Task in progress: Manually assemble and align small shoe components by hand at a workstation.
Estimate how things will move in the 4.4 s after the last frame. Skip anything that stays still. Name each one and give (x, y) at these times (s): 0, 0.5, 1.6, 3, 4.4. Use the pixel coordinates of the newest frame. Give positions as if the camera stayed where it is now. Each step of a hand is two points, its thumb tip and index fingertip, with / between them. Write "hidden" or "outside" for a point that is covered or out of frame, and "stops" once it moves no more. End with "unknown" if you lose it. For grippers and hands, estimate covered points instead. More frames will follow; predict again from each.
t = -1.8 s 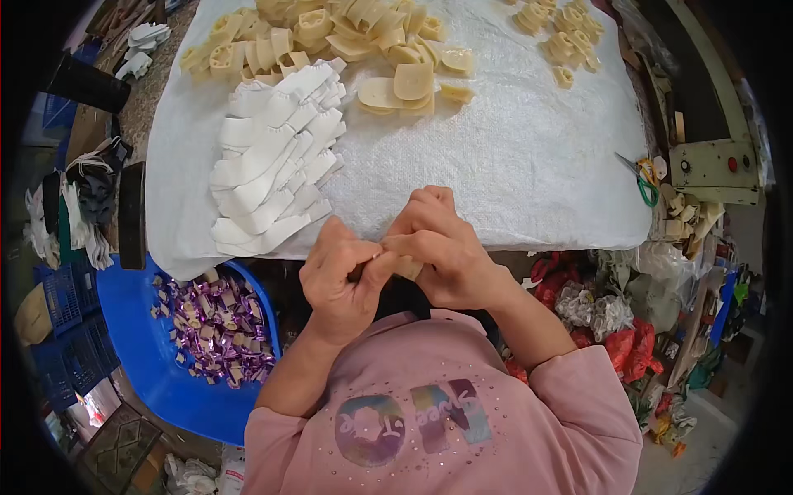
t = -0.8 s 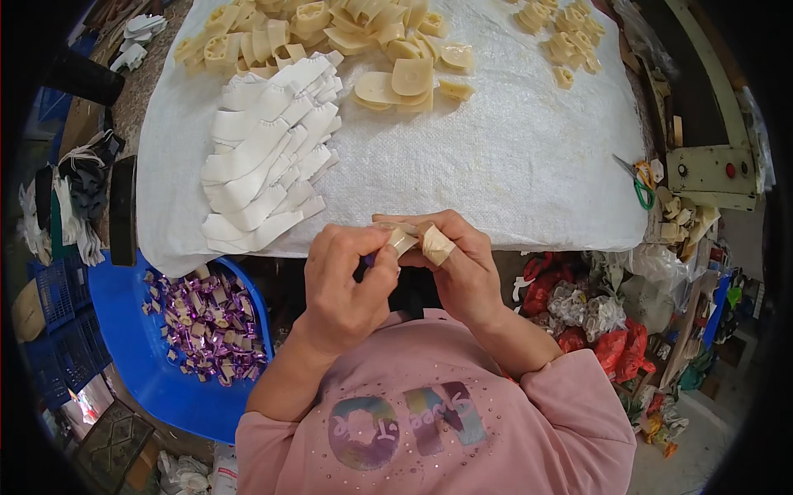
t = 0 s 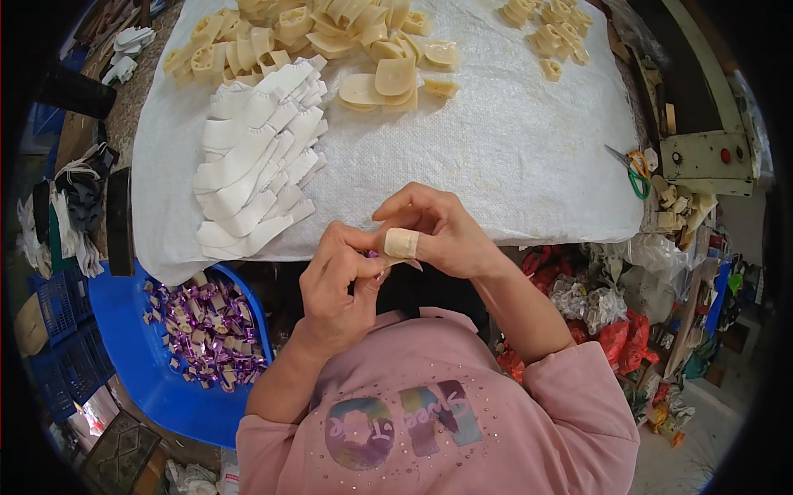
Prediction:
beige plastic shoe heel: (394, 259) (389, 236) (380, 255) (371, 245) (383, 257)
purple foil strip with white backing: (374, 255) (364, 234) (363, 238) (351, 230) (377, 235)
left hand: (386, 261)/(374, 267) (380, 235)/(369, 227) (361, 241)/(379, 191) (368, 252)/(347, 185) (396, 264)/(370, 237)
right hand: (387, 246)/(374, 220) (398, 224)/(390, 210) (387, 274)/(379, 220) (384, 231)/(348, 217) (399, 223)/(381, 236)

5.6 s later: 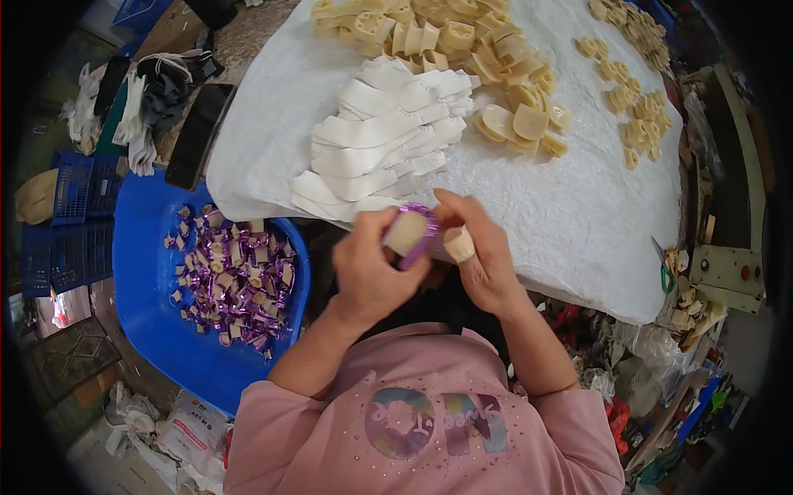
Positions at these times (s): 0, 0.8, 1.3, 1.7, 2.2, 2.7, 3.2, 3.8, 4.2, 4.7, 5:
beige plastic shoe heel: (554, 145) (554, 145) (554, 145) (554, 145) (554, 145) (554, 145) (538, 161) (516, 246) (498, 254) (493, 243) (483, 230)
purple foil strip with white backing: hidden hidden hidden (350, 99) (530, 153) (462, 206) (460, 201) (474, 214) (467, 218) (465, 225) (463, 225)
left hand: (423, 243)/(399, 214) (304, 152)/(299, 137) (320, 142)/(316, 139) (319, 140)/(315, 137) (292, 133)/(287, 108) (445, 215)/(448, 221) (424, 190)/(452, 177) (449, 213)/(474, 207) (454, 230)/(485, 218) (468, 242)/(480, 223) (458, 232)/(458, 224)
right hand: (445, 231)/(440, 196) (374, 128)/(355, 110) (371, 129)/(340, 123) (372, 126)/(350, 109) (542, 157)/(552, 131) (554, 185)/(548, 172) (549, 176)/(541, 141) (520, 255)/(545, 227) (496, 252)/(528, 240) (493, 242)/(523, 230) (500, 253)/(502, 241)

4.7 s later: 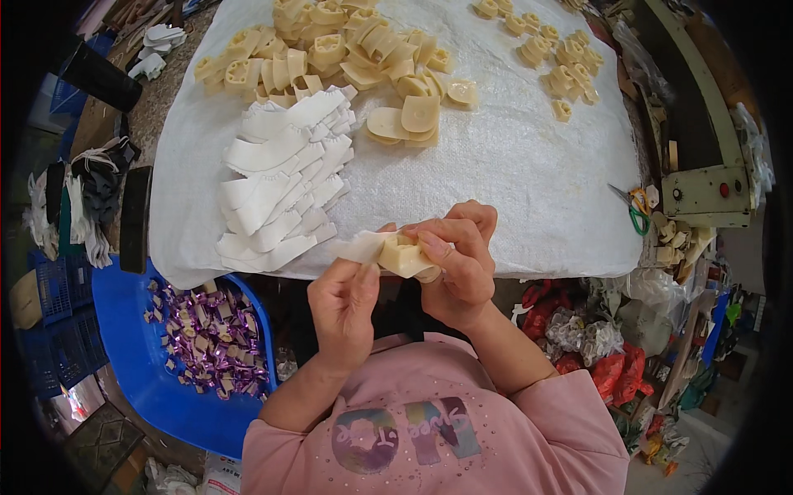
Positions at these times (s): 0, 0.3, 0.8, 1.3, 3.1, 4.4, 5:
beige plastic shoe heel: (403, 256) (393, 244) (397, 255) (407, 276) (412, 279) (418, 269) (409, 276)
purple foil strip with white backing: (364, 247) (367, 247) (382, 257) hidden (390, 283) hidden (390, 263)
left hand: (371, 265)/(385, 239) (363, 255)/(365, 245) (378, 266)/(377, 247) (407, 263)/(390, 264) (393, 282)/(393, 285) (411, 266)/(398, 258) (394, 264)/(406, 218)
right hand: (407, 252)/(418, 240) (419, 262)/(411, 252) (414, 259)/(405, 252) (423, 280)/(408, 274) (425, 270)/(408, 243) (432, 256)/(425, 249) (402, 294)/(401, 249)

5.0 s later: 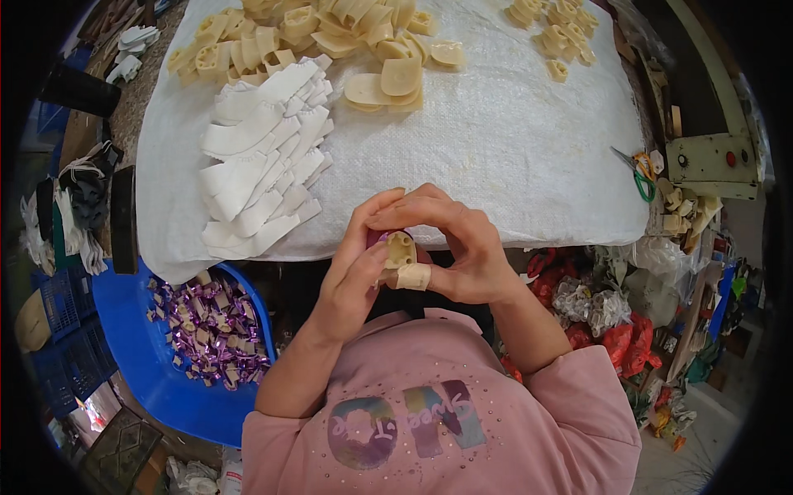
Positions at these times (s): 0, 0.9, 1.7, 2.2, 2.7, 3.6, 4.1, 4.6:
beige plastic shoe heel: (398, 251) (376, 241) (375, 232) (399, 246) (401, 246) (374, 235) (347, 242) hidden
purple foil strip with white backing: (375, 239) (361, 217) (369, 212) (389, 225) (395, 222) (390, 227) (349, 235) hidden
left hand: (380, 239)/(393, 189) (351, 232)/(352, 186) (403, 285)/(342, 171) (394, 256)/(395, 206) (422, 247)/(391, 226) (394, 244)/(374, 223) (359, 256)/(344, 247) (184, 331)/(170, 328)
right hand: (391, 271)/(384, 222) (388, 244)/(360, 215) (380, 236)/(384, 207) (412, 215)/(406, 222) (416, 212)/(398, 219) (400, 227)/(374, 198) (353, 248)/(362, 226) (265, 215)/(229, 207)

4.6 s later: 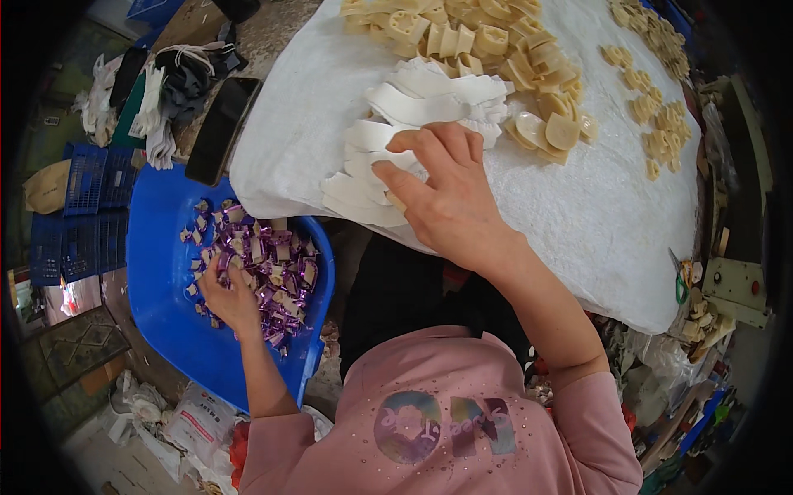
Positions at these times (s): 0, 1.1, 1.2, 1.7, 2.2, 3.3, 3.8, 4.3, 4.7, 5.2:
beige plastic shoe heel: (586, 127) (586, 127) (586, 127) (586, 127) (586, 127) (586, 127) (586, 127) (583, 129) (568, 200) (545, 260)
purple foil strip with white backing: hidden (381, 149) (386, 147) (426, 125) (452, 131) (583, 187) (503, 223) (490, 216) (488, 216) (491, 227)
left hand: (232, 264)/(218, 254) (374, 177)/(354, 143) (388, 178)/(362, 142) (383, 183)/(372, 143) (379, 177)/(359, 126) (347, 183)/(375, 173) (517, 256)/(520, 211) (486, 218)/(497, 204) (471, 207)/(491, 199) (480, 230)/(503, 216)
right hand: (413, 192)/(389, 169) (422, 162)/(409, 141) (417, 169)/(403, 152) (450, 125)/(451, 115) (482, 133)/(492, 123) (615, 190)/(614, 190) (512, 251)/(520, 234) (589, 139)/(594, 137) (573, 214)/(573, 188) (533, 261)/(563, 243)

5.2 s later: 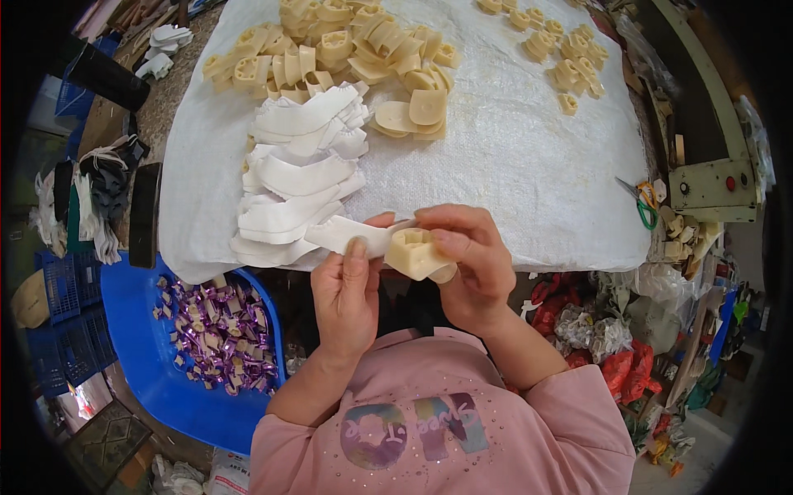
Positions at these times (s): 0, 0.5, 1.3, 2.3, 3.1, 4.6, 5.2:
beige plastic shoe heel: (415, 254) (403, 266) (390, 240) (415, 279) (413, 273) (416, 258) (426, 266)
purple foil strip with white backing: (359, 236) (353, 248) (367, 248) (389, 272) (421, 251) (392, 257) (407, 260)
left hand: (350, 242)/(380, 218) (363, 260)/(389, 234) (365, 252)/(370, 238) (408, 270)/(396, 270) (401, 288)/(402, 287) (405, 259)/(400, 249) (417, 261)/(407, 251)
right hand: (422, 253)/(432, 228) (418, 260)/(418, 249) (415, 259)/(409, 252) (420, 279)/(404, 273) (453, 251)/(432, 243) (426, 256)/(416, 229) (430, 264)/(435, 248)

